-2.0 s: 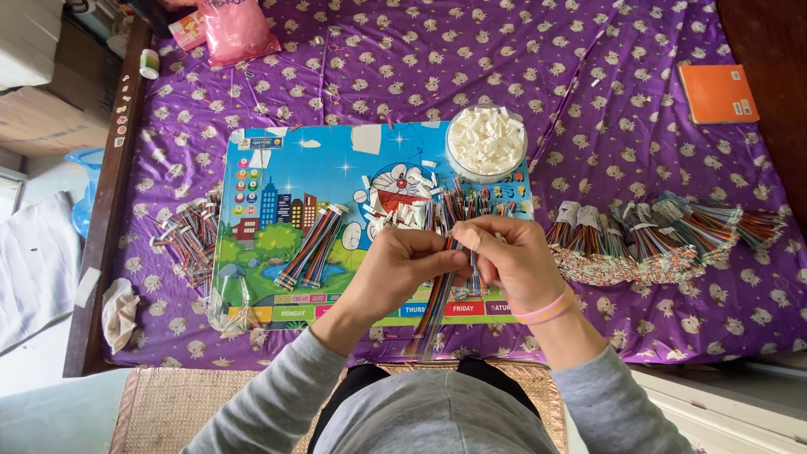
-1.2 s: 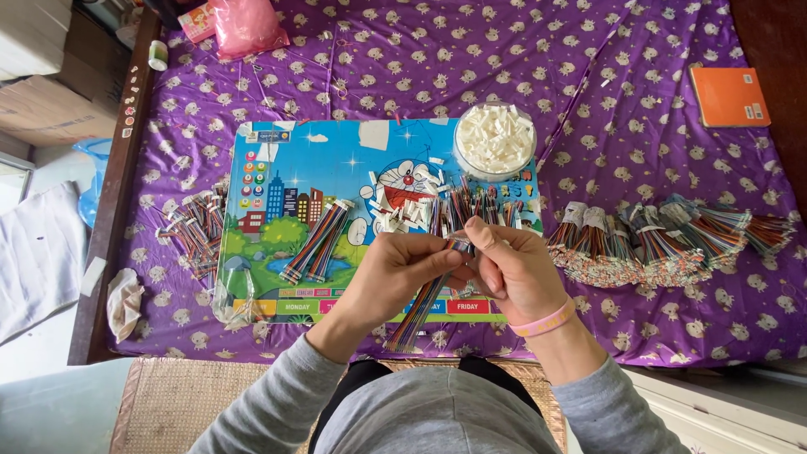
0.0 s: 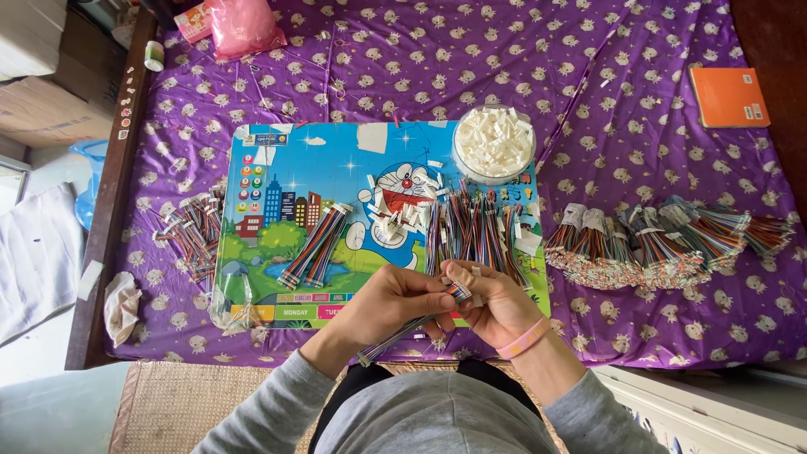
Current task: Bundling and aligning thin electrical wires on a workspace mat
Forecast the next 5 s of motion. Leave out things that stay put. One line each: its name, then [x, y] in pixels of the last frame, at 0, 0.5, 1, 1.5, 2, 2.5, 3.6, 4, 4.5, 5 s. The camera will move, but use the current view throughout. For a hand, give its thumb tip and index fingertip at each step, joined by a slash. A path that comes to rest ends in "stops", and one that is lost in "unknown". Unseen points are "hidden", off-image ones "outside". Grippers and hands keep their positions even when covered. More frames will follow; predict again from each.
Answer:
multicolored wire harness: [410, 327] [401, 312] [387, 305] [382, 306] [386, 308] [382, 317] [385, 297] [384, 300] [383, 302] [314, 263]
handful of white plastic connectors: [473, 276] [479, 289] [487, 303] [487, 303] [486, 289] [490, 294] [485, 290] hidden hidden hidden
left hand: [457, 304]/[460, 312] [447, 296]/[451, 301] [446, 303]/[446, 307] [439, 300]/[438, 306] [442, 300]/[439, 314] [426, 301]/[428, 313] [429, 291]/[422, 309] [430, 298]/[424, 317] [431, 291]/[425, 305] [407, 270]/[406, 268]
right hand: [454, 271]/[443, 264] [461, 291]/[449, 280] [472, 290]/[459, 280] [469, 287]/[456, 278] [453, 295]/[449, 288] [462, 302]/[455, 298] [453, 289]/[450, 283] [457, 288]/[449, 281] [451, 296]/[449, 291] [468, 281]/[474, 283]

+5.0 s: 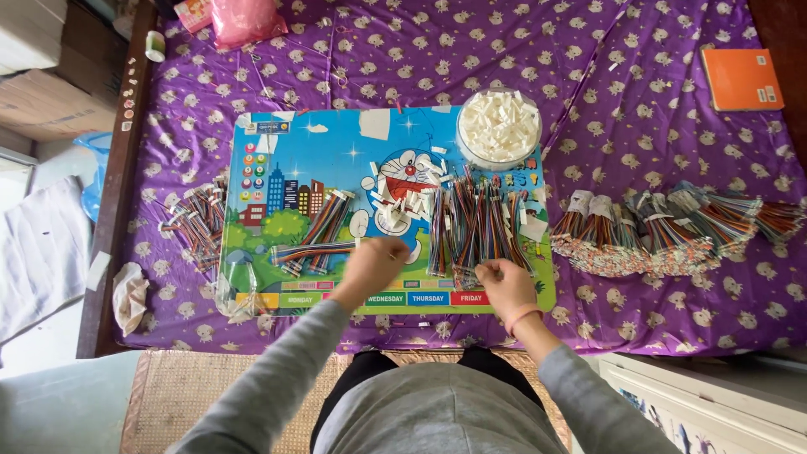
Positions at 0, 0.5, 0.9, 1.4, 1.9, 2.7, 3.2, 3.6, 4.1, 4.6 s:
multicolored wire harness: hidden [465, 229] [450, 226] [429, 230] [441, 287] [426, 282] [434, 315] [428, 306] [424, 306] [403, 309]
handful of white plastic connectors: hidden hidden hidden hidden hidden [502, 266] [480, 263] [481, 271] [488, 277] [495, 284]
left hand: [410, 257]/[410, 255] [460, 263]/[462, 267] [477, 253]/[482, 261] [416, 187]/[430, 191] [481, 251]/[481, 263] [455, 246]/[460, 254] [465, 291]/[468, 299] [457, 280]/[464, 288] [460, 287]/[464, 296] [455, 299]/[453, 304]
right hand: [472, 268]/[479, 270] [472, 264]/[470, 269] [467, 267]/[459, 266] [459, 287]/[452, 287] [470, 224]/[457, 227] [485, 231]/[467, 229] [475, 252]/[458, 238] [471, 246]/[460, 245] [458, 272]/[446, 268] [484, 273]/[468, 268]

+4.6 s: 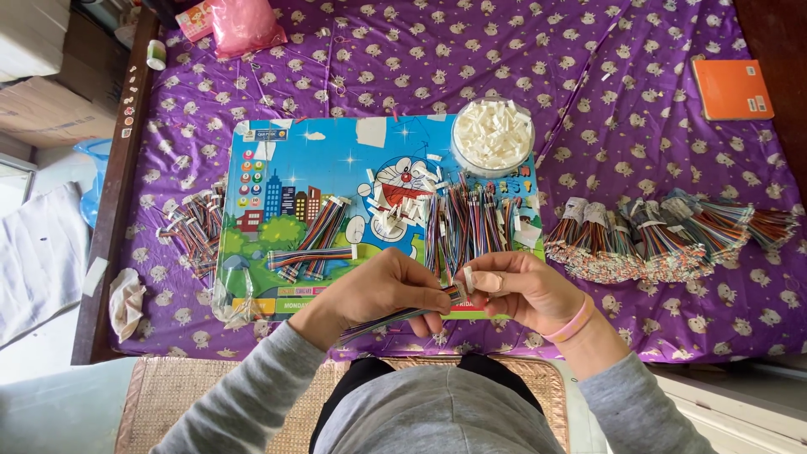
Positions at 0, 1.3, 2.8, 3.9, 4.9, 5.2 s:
multicolored wire harness: [398, 315] [389, 324] [388, 310] [355, 277] [315, 246] [315, 246]
multicolored wire harness: hidden hidden hidden hidden [495, 236] [457, 222]
left hand: [449, 305]/[447, 310] [445, 312]/[445, 318] [440, 298]/[436, 320] [402, 262]/[401, 270] [437, 270]/[441, 274] [465, 249]/[462, 267]
right hand: [479, 279]/[463, 274] [471, 298]/[460, 288] [454, 297]/[451, 290] [481, 276]/[474, 280] [511, 249]/[506, 256] [473, 269]/[478, 295]

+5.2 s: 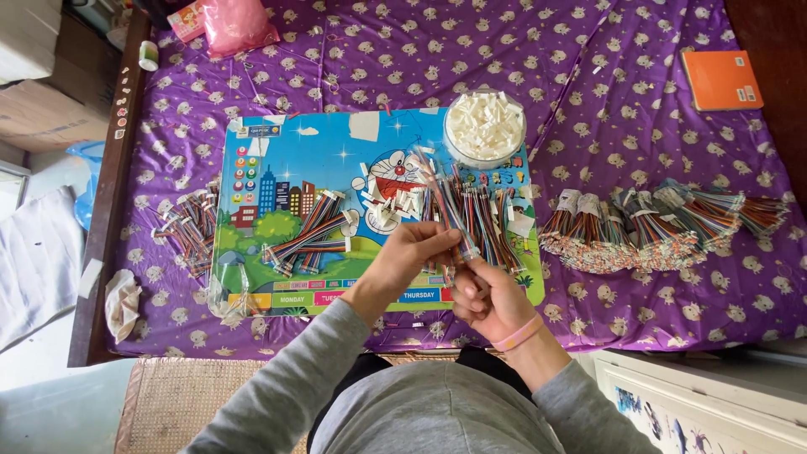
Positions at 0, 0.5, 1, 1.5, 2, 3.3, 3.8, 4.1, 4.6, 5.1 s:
multicolored wire harness: [448, 208] [435, 218] [426, 226] [422, 293] [416, 296] [405, 304] [405, 306] [390, 295] [396, 311] [390, 295]
handful of white plastic connectors: hidden hidden hidden hidden hidden hidden hidden [464, 266] [458, 249] hidden
left hand: [456, 234]/[453, 253] [455, 234]/[464, 245] [436, 223]/[449, 231] [458, 244]/[460, 255] [455, 247]/[448, 269] [450, 255]/[454, 271] [453, 266]/[457, 271] [426, 254]/[432, 262] [441, 284]/[443, 291] [432, 268]/[439, 272]
right hand: [465, 254]/[469, 279] [448, 276]/[455, 299] [443, 287]/[451, 310] [456, 226]/[445, 233] [448, 219]/[440, 231] [453, 225]/[473, 283] [448, 235]/[439, 251] [463, 251]/[448, 239] [452, 245]/[435, 229] [436, 273]/[424, 271]

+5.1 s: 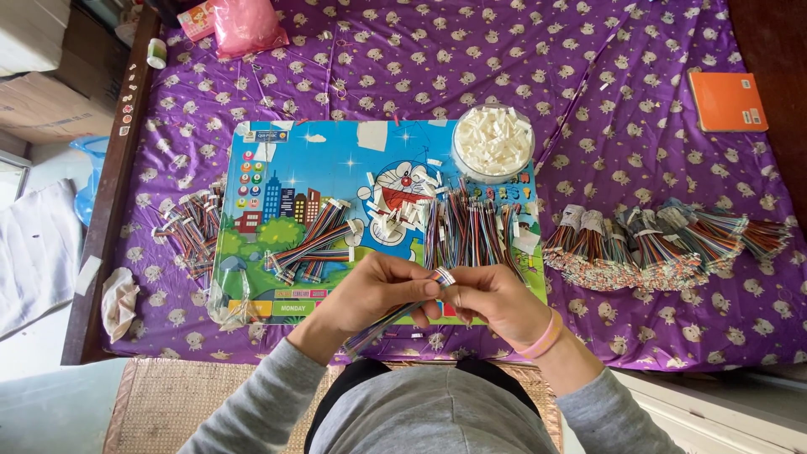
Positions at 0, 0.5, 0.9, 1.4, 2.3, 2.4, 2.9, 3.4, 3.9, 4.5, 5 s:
multicolored wire harness: [396, 314] [394, 328] [381, 318] [382, 314] [381, 317] [383, 317] [381, 325] [382, 305] [376, 305] [302, 256] [302, 256]
multicolored wire harness: hidden hidden hidden hidden hidden hidden hidden hidden hidden [473, 245] [452, 235]
left hand: [441, 290]/[447, 293] [443, 317]/[448, 319] [436, 309]/[436, 313] [438, 310]/[440, 312] [434, 306]/[436, 312] [439, 306]/[440, 316] [427, 314]/[430, 333] [438, 298]/[427, 321] [424, 300]/[411, 312] [382, 257]/[383, 248] [464, 257]/[468, 269]
right hand: [443, 292]/[430, 289] [450, 291]/[438, 282] [466, 291]/[453, 285] [466, 294]/[452, 285] [461, 298]/[453, 290] [454, 296]/[449, 288] [449, 313]/[446, 305] [451, 300]/[444, 288] [442, 295]/[439, 287] [473, 286]/[481, 285] [467, 291]/[458, 291]

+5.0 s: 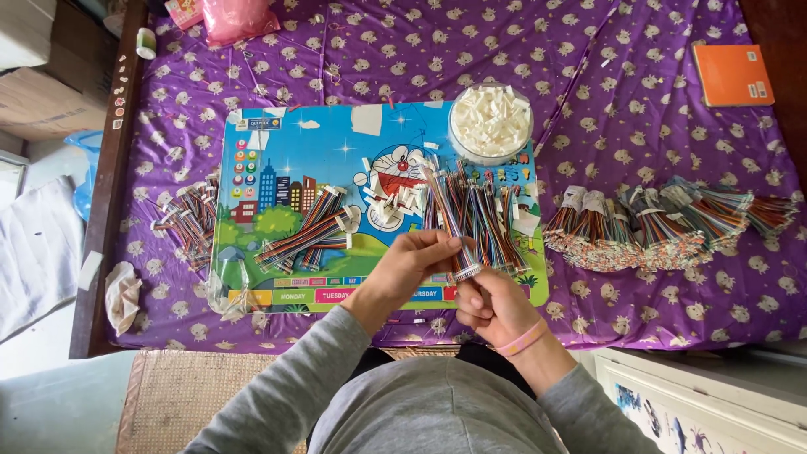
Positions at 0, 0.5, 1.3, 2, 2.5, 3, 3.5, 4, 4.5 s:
multicolored wire harness: [449, 218] [443, 207] [425, 298] [422, 311] [406, 293] [402, 314] [391, 304] [395, 322] [392, 328]
handful of white plastic connectors: hidden hidden hidden hidden [477, 266] [472, 278] [479, 267] [472, 295] hidden
small white plastic connector: hidden hidden hidden hidden hidden [470, 255] [429, 236] stops
left hand: [461, 240]/[465, 252] [471, 258]/[478, 266] [457, 238]/[459, 262] [464, 267]/[459, 284] [430, 256]/[440, 262] [443, 284]/[443, 294] [428, 271]/[430, 283] [439, 301]/[438, 310] [437, 313]/[438, 317]
right hand: [465, 275]/[456, 275] [463, 273]/[455, 280] [469, 248]/[459, 274] [450, 245]/[443, 256] [479, 238]/[458, 222] [467, 269]/[451, 246] [479, 260]/[460, 243] [447, 305]/[439, 283] [443, 296]/[428, 280]

